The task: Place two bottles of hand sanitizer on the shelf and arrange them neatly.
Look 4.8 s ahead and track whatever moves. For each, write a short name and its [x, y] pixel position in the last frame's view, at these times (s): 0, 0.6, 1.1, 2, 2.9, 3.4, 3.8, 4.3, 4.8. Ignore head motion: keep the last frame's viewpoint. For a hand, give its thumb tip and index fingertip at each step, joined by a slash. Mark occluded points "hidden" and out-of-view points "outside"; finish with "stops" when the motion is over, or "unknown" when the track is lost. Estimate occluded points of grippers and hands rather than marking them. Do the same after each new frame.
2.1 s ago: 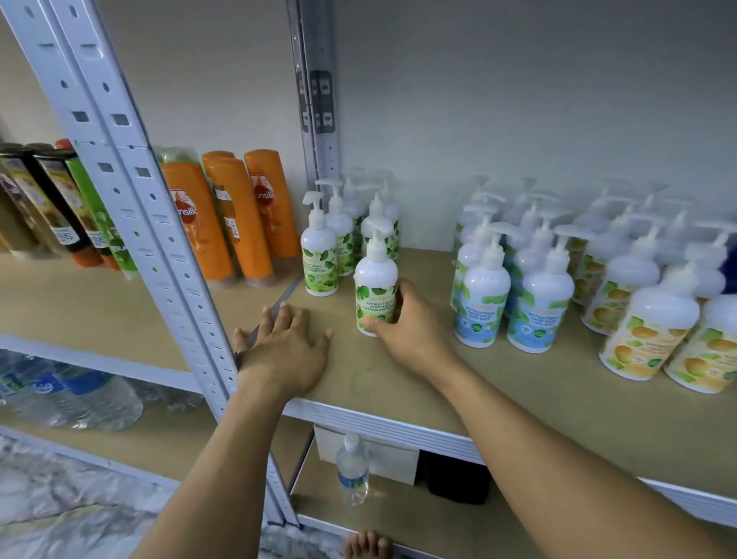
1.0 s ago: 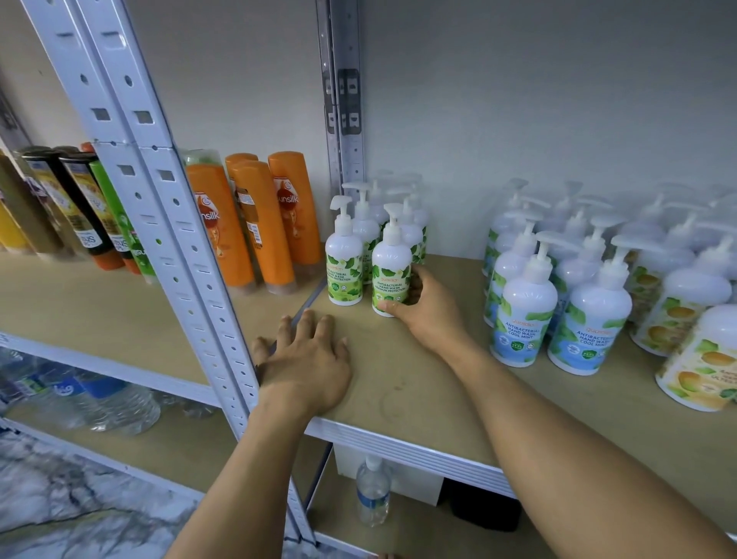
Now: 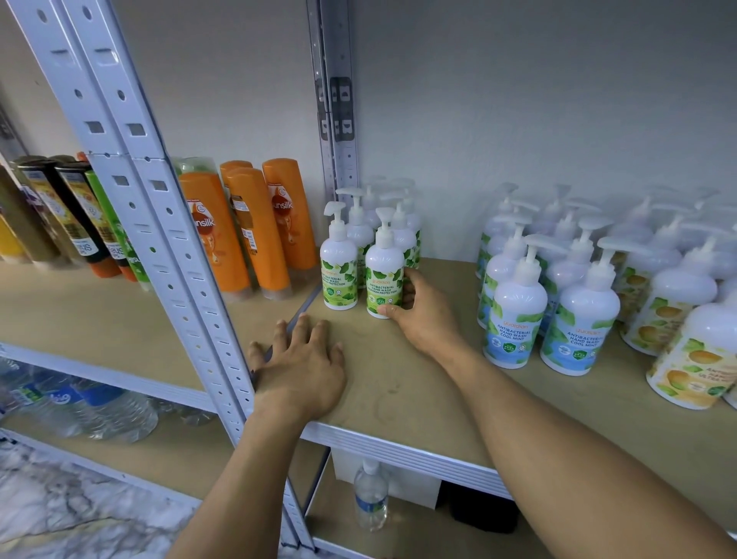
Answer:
left hand: [338, 339]/[325, 319] [342, 340]/[325, 321] [408, 406]/[387, 365] unknown
right hand: [379, 309]/[392, 276] [383, 320]/[408, 292] [491, 448]/[482, 388] unknown

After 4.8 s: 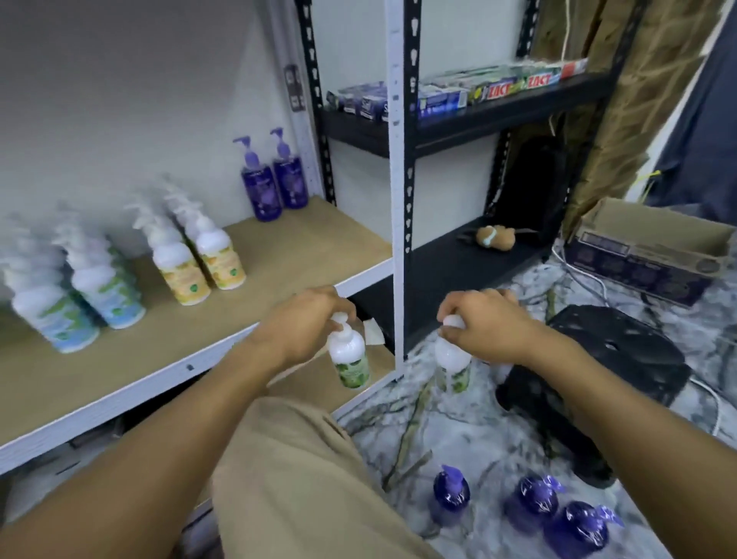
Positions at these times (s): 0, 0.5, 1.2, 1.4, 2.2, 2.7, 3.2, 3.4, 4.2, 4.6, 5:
white pump bottle with green leaf label: [348, 354] [220, 284] [136, 303] [134, 300] [127, 311] [73, 338] outside outside outside outside outside
white pump bottle with green leaf label: [454, 358] [290, 261] [198, 277] [196, 278] [209, 281] stops
left hand: [334, 327]/[352, 322] [186, 241]/[210, 235] [100, 269]/[133, 244] [117, 278]/[96, 236] [162, 327]/[123, 308] [111, 354]/[72, 334] outside outside outside outside outside
right hand: [438, 320]/[440, 318] [263, 215]/[266, 217] [190, 227]/[168, 237] [189, 248]/[161, 208] [207, 308]/[225, 273] [132, 348]/[133, 321] [63, 388]/[60, 364] [46, 392]/[48, 367] [35, 390]/[39, 368] stops

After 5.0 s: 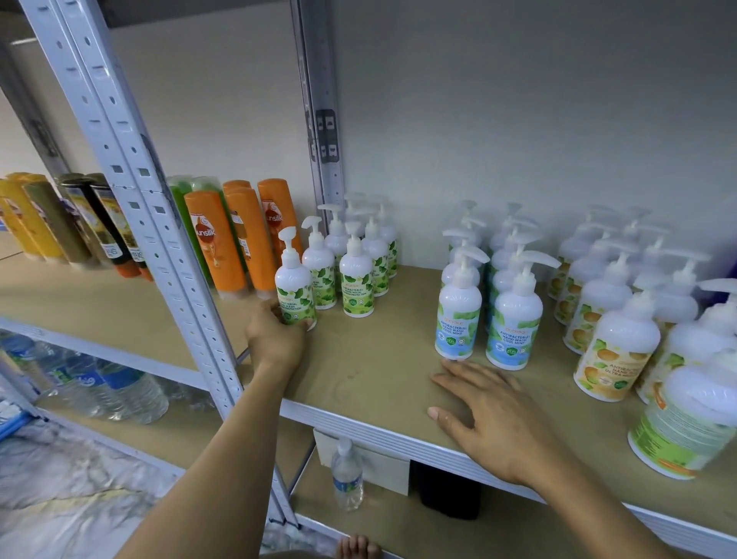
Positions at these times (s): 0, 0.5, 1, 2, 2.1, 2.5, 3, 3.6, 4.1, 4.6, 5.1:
white pump bottle with green leaf label: [687, 420] [687, 420] [687, 420] [691, 416] [693, 416] [561, 398] [453, 353] [343, 310] [338, 301] stops
left hand: [311, 317]/[290, 300] [306, 316]/[286, 299] [308, 317]/[287, 301] [467, 402]/[451, 384] [472, 405]/[461, 387] [578, 432]/[555, 375] [476, 366]/[458, 327] [360, 317]/[349, 294] [363, 319]/[319, 314] [356, 320]/[325, 301] [357, 324]/[326, 307]
right hand: [438, 407]/[431, 367] [438, 408]/[431, 368] [442, 410]/[435, 368] [674, 466]/[724, 434] [663, 464]/[703, 435] [545, 446]/[569, 410] [498, 422]/[512, 365] [488, 414]/[496, 398] [488, 414]/[497, 399] [482, 413]/[497, 393] [484, 412]/[495, 387]

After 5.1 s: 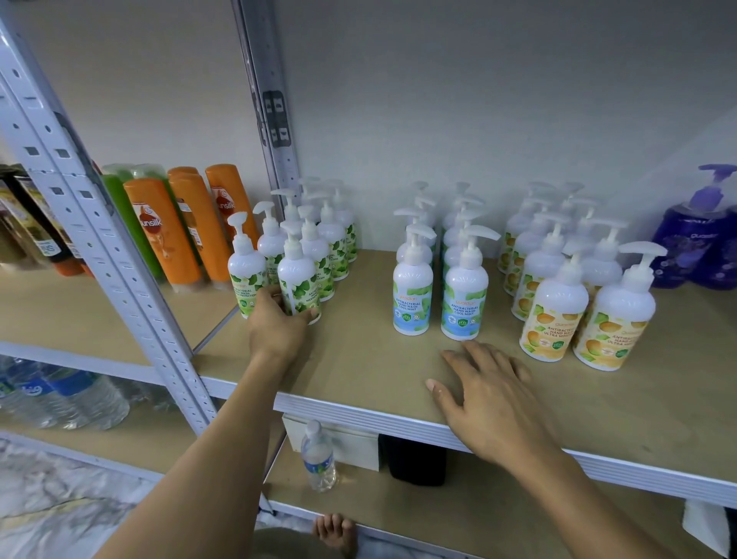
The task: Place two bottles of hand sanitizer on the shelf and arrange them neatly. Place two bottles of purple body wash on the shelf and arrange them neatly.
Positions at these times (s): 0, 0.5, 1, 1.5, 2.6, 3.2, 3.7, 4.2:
left hand: [315, 307]/[283, 293] [333, 288]/[274, 298] [307, 312]/[290, 296] [323, 301]/[288, 303] [315, 305]/[291, 302] [353, 368]/[322, 343] [469, 485]/[442, 422] outside
right hand: [435, 379]/[448, 357] [435, 379]/[447, 356] [435, 379]/[449, 361] [435, 379]/[450, 361] [435, 379]/[447, 358] [463, 384]/[473, 346] [634, 552]/[626, 466] unknown

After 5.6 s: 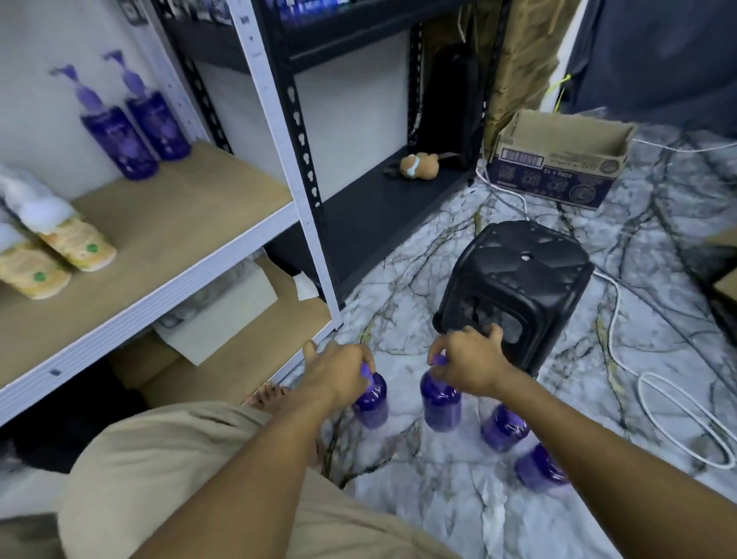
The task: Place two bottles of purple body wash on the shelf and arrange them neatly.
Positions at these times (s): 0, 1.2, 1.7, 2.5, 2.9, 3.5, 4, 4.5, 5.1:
purple pump bottle: [370, 399] [133, 196] [135, 176] [126, 174] [126, 174] [126, 173] [125, 154] stops
purple pump bottle: [441, 398] [209, 178] [202, 159] stops
left hand: [359, 373]/[372, 369] [58, 112]/[76, 100] [75, 102]/[91, 99] [122, 264]/[125, 246] [118, 277]/[127, 257] [54, 307]/[68, 294] [35, 314]/[42, 302] [34, 314]/[36, 299] [25, 317]/[38, 288]
right hand: [432, 366]/[435, 365] [145, 97]/[167, 103] [147, 77]/[161, 87] [166, 197]/[175, 167] [158, 224]/[165, 190] [135, 209]/[154, 180] [130, 189]/[143, 158] [124, 191]/[149, 155] [142, 187]/[149, 147]

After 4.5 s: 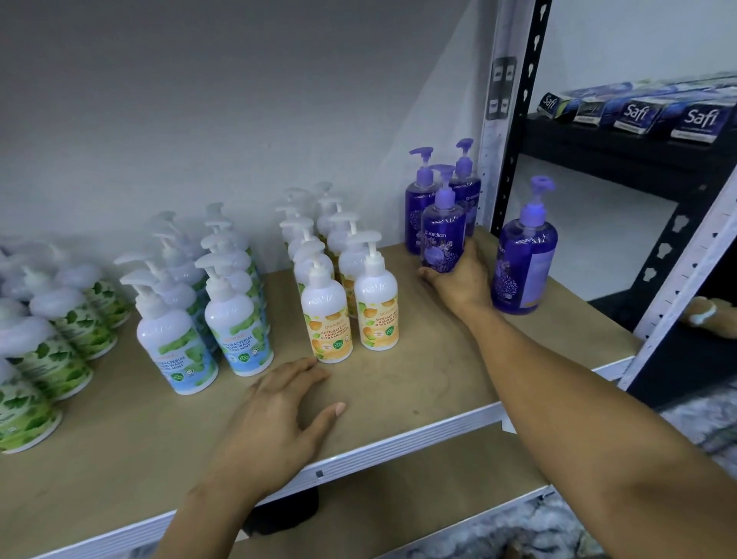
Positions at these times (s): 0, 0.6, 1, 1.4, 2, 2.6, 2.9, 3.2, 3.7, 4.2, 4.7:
left hand: [338, 404]/[328, 369] [336, 411]/[338, 362] [340, 407]/[340, 358] [340, 409]/[341, 359] [338, 410]/[340, 360] [339, 410]/[342, 358] [368, 414]/[369, 403] [461, 405]/[465, 375] [485, 357]/[484, 322] [486, 356]/[478, 319] [488, 355]/[477, 318]
right hand: [420, 270]/[455, 240] [436, 270]/[458, 233] [430, 263]/[454, 236] [430, 261]/[454, 233] [434, 259]/[454, 234] [432, 260]/[463, 228] [432, 299]/[454, 266] [521, 316]/[525, 298] [482, 286]/[546, 255] [526, 287]/[545, 250] [497, 290]/[557, 255]

